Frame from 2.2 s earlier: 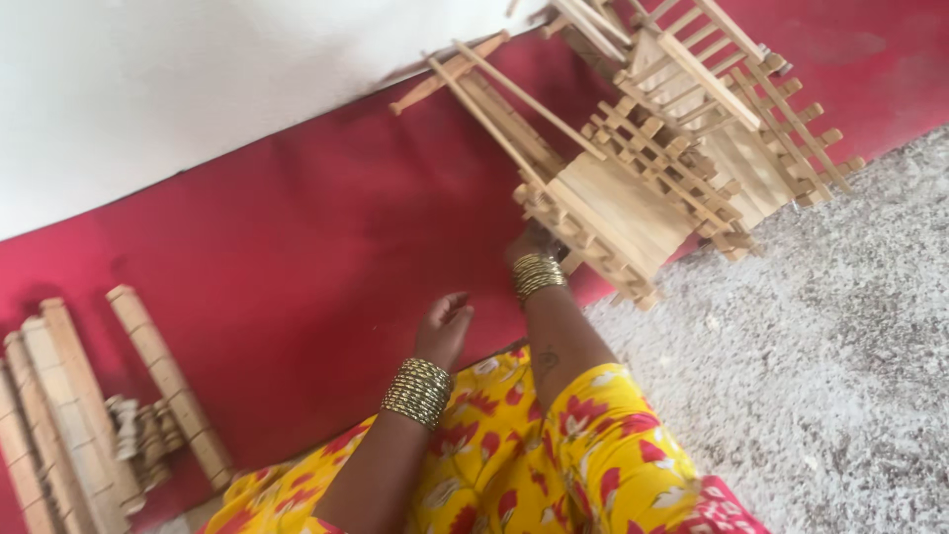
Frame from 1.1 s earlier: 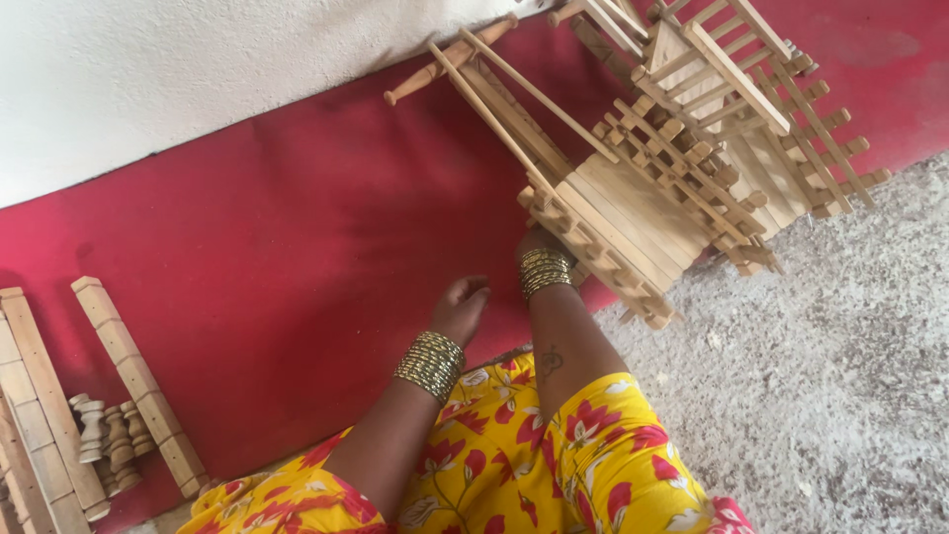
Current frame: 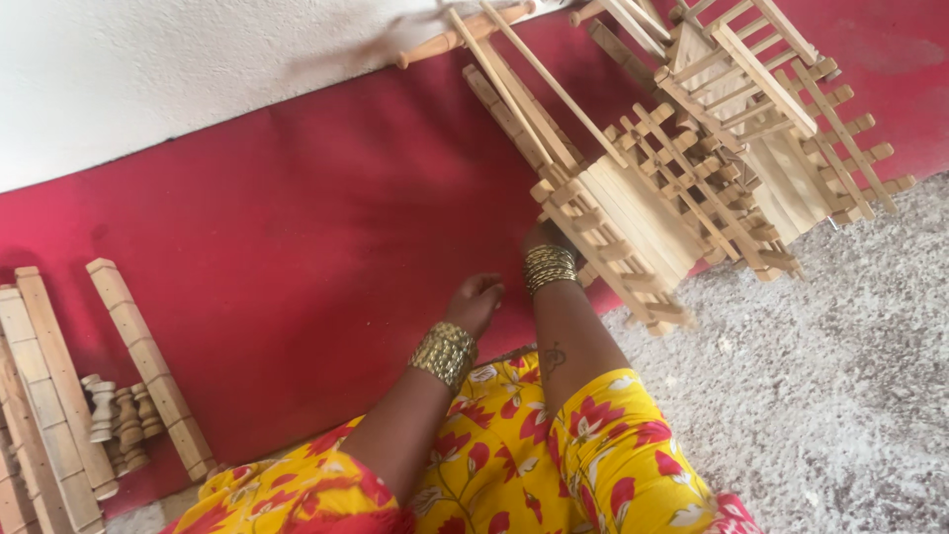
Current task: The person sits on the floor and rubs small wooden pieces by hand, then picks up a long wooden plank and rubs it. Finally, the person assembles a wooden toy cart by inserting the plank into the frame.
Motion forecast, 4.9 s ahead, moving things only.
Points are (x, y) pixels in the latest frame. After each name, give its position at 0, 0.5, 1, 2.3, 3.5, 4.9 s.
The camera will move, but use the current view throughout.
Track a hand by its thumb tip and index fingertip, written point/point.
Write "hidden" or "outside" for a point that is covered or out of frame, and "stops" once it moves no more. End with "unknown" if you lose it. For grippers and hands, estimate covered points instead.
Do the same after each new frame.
long grooved wooden plank: (531, 151) (464, 200) (413, 202) (392, 270) (350, 300) (379, 285)
left hand: (499, 285)/(500, 277) (497, 239)/(504, 237) (458, 228)/(456, 232) (380, 306)/(399, 288) (288, 304)/(324, 303) (313, 327)/(282, 316)
right hand: (523, 235)/(542, 213) (509, 238)/(522, 218) (466, 251)/(467, 251) (391, 276)/(370, 268) (364, 271)/(358, 261) (433, 214)/(434, 238)

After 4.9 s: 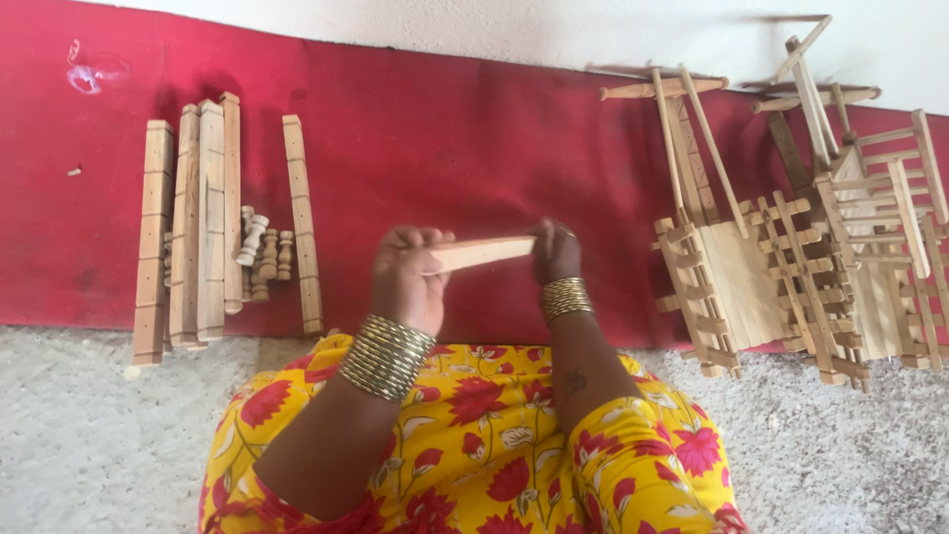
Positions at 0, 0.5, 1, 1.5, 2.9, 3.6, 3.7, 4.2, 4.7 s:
long grooved wooden plank: (483, 251) (471, 240) (490, 248) (469, 248) (526, 251) (503, 226) (524, 242) (478, 225) (518, 252)
left hand: (434, 259)/(414, 237) (404, 276)/(380, 247) (418, 272)/(409, 261) (382, 244)/(390, 257) (489, 333)/(516, 264) (480, 277)/(492, 233) (506, 291)/(507, 253) (444, 258)/(473, 232) (498, 290)/(511, 259)
right hand: (546, 214)/(529, 235) (533, 209)/(525, 227) (449, 255)/(447, 245) (526, 220)/(514, 239) (540, 168)/(533, 191) (492, 210)/(509, 186) (532, 175)/(534, 170) (456, 266)/(470, 245) (526, 187)/(548, 154)

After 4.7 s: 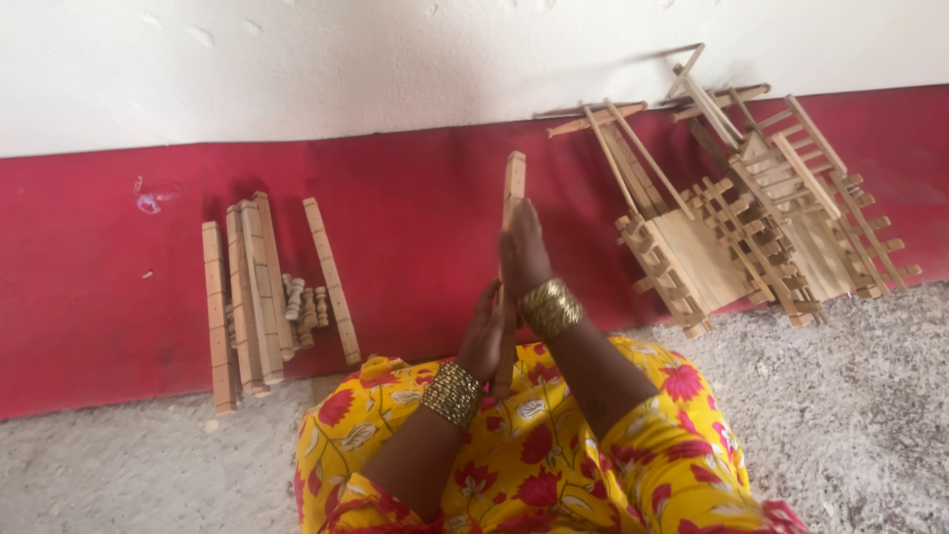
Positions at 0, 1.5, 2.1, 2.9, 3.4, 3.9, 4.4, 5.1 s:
long grooved wooden plank: (509, 270) (497, 256) (475, 245) (505, 259) (498, 249) (463, 243) (456, 258) (481, 241)
left hand: (499, 304)/(505, 278) (480, 283)/(507, 291) (475, 272)/(498, 273) (489, 286)/(514, 287) (487, 274)/(512, 286) (465, 261)/(479, 267) (456, 268)/(476, 266) (468, 273)/(498, 282)
right hand: (503, 215)/(515, 186) (491, 214)/(493, 198) (458, 276)/(481, 239) (479, 224)/(497, 190) (491, 220)/(492, 229) (442, 276)/(470, 243) (448, 317)/(450, 270) (470, 301)/(475, 269)

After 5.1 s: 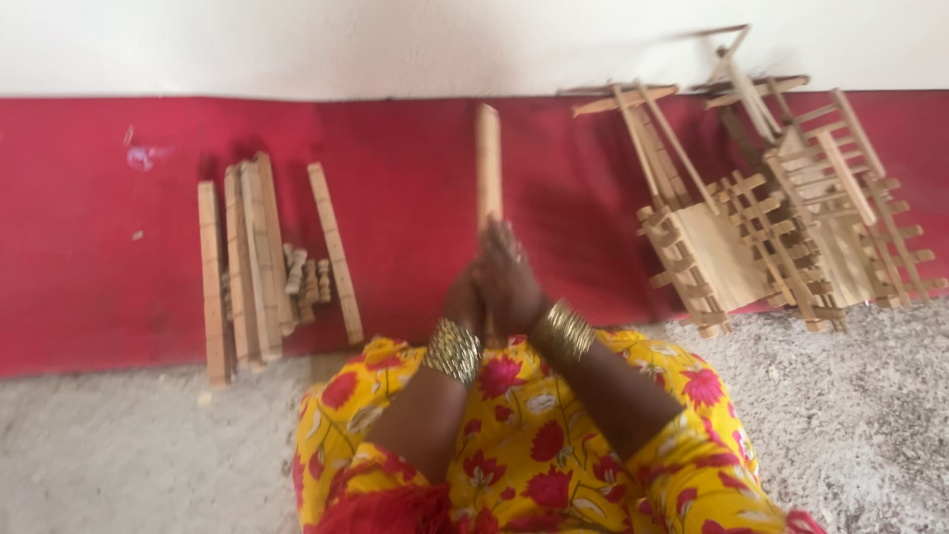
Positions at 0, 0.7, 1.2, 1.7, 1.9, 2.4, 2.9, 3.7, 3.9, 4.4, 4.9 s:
long grooved wooden plank: (492, 223) (504, 236) (504, 237) (541, 255) (527, 245) (444, 227) (438, 199) (477, 199) (490, 221) (508, 261) (510, 279)
left hand: (477, 255)/(507, 266) (493, 252)/(523, 259) (503, 253)/(521, 253) (512, 274)/(547, 275) (511, 260)/(542, 275) (441, 236)/(466, 233) (425, 213)/(455, 201) (466, 220)/(486, 213) (487, 240)/(504, 240) (496, 275)/(513, 287) (486, 279)/(509, 281)
right hand: (477, 285)/(484, 251) (487, 249)/(475, 220) (472, 229)/(494, 196) (614, 110)/(579, 122) (545, 168)/(529, 183) (482, 287)/(480, 271) (489, 228)/(473, 246) (493, 274)/(501, 236) (504, 279)/(499, 240) (503, 263)/(492, 239) (513, 269)/(487, 257)

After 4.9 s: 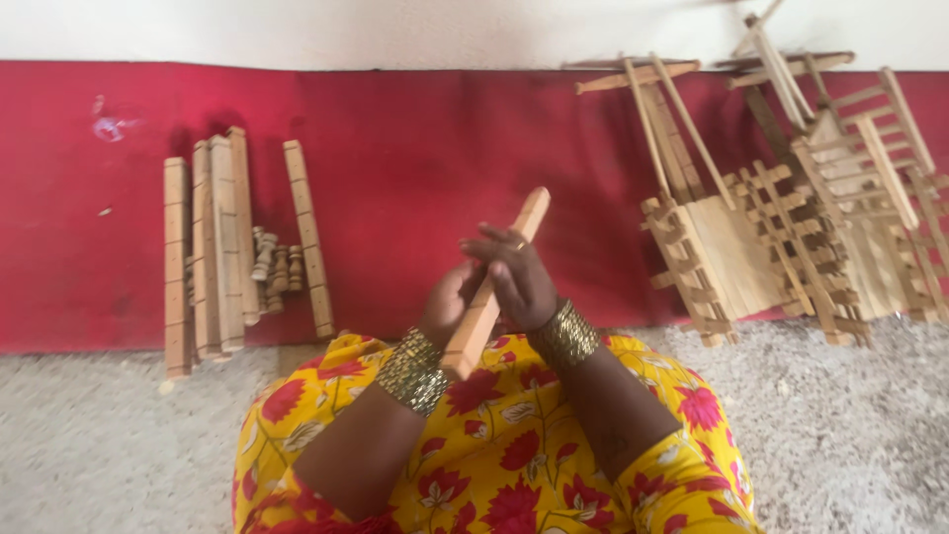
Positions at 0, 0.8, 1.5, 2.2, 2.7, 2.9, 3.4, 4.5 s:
long grooved wooden plank: (501, 273) (487, 276) (478, 277) (478, 281) (445, 251) (445, 262) (446, 265) (460, 282)
left hand: (477, 270)/(502, 273) (431, 273)/(465, 265) (408, 262)/(448, 265) (451, 296)/(445, 271) (379, 235)/(413, 238) (391, 246)/(425, 253) (426, 283)/(426, 254) (450, 271)/(463, 264)
right hand: (500, 263)/(475, 249) (511, 242)/(498, 250) (493, 259)/(497, 271) (479, 261)/(484, 274) (561, 214)/(555, 235) (543, 215)/(544, 235) (538, 218)/(536, 249) (472, 257)/(483, 268)

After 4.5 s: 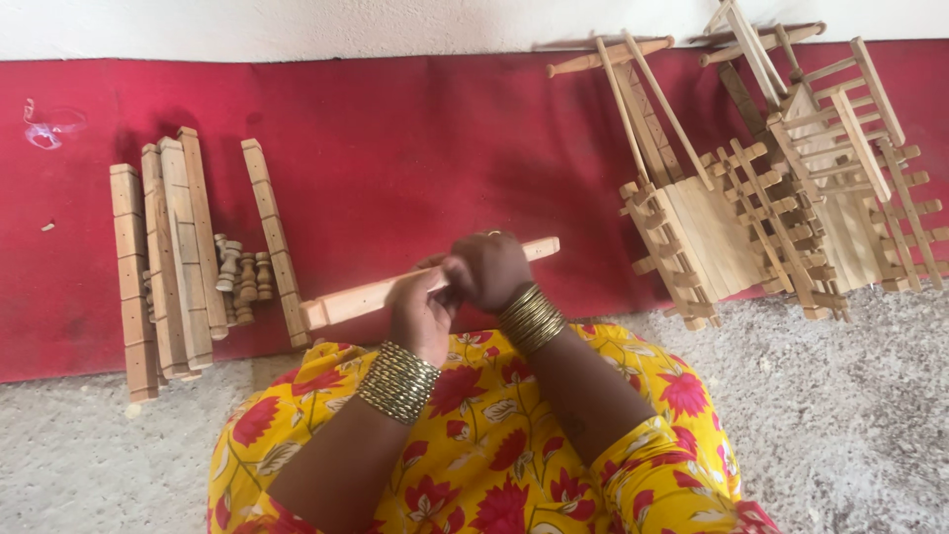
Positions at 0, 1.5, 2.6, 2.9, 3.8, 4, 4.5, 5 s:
long grooved wooden plank: (440, 277) (346, 191) (445, 234) (485, 267) (468, 242) (460, 236) (463, 256) (460, 261)
left hand: (430, 267)/(442, 259) (367, 217)/(387, 206) (431, 235)/(457, 237) (468, 264)/(491, 273) (396, 241)/(447, 225) (342, 261)/(390, 220) (363, 260)/(394, 248) (338, 256)/(386, 251)
right hand: (451, 252)/(463, 262) (466, 243)/(438, 258) (438, 288)/(422, 236) (482, 234)/(456, 229) (508, 207)/(489, 229) (505, 212)/(493, 230) (476, 219)/(469, 248) (438, 252)/(434, 248)

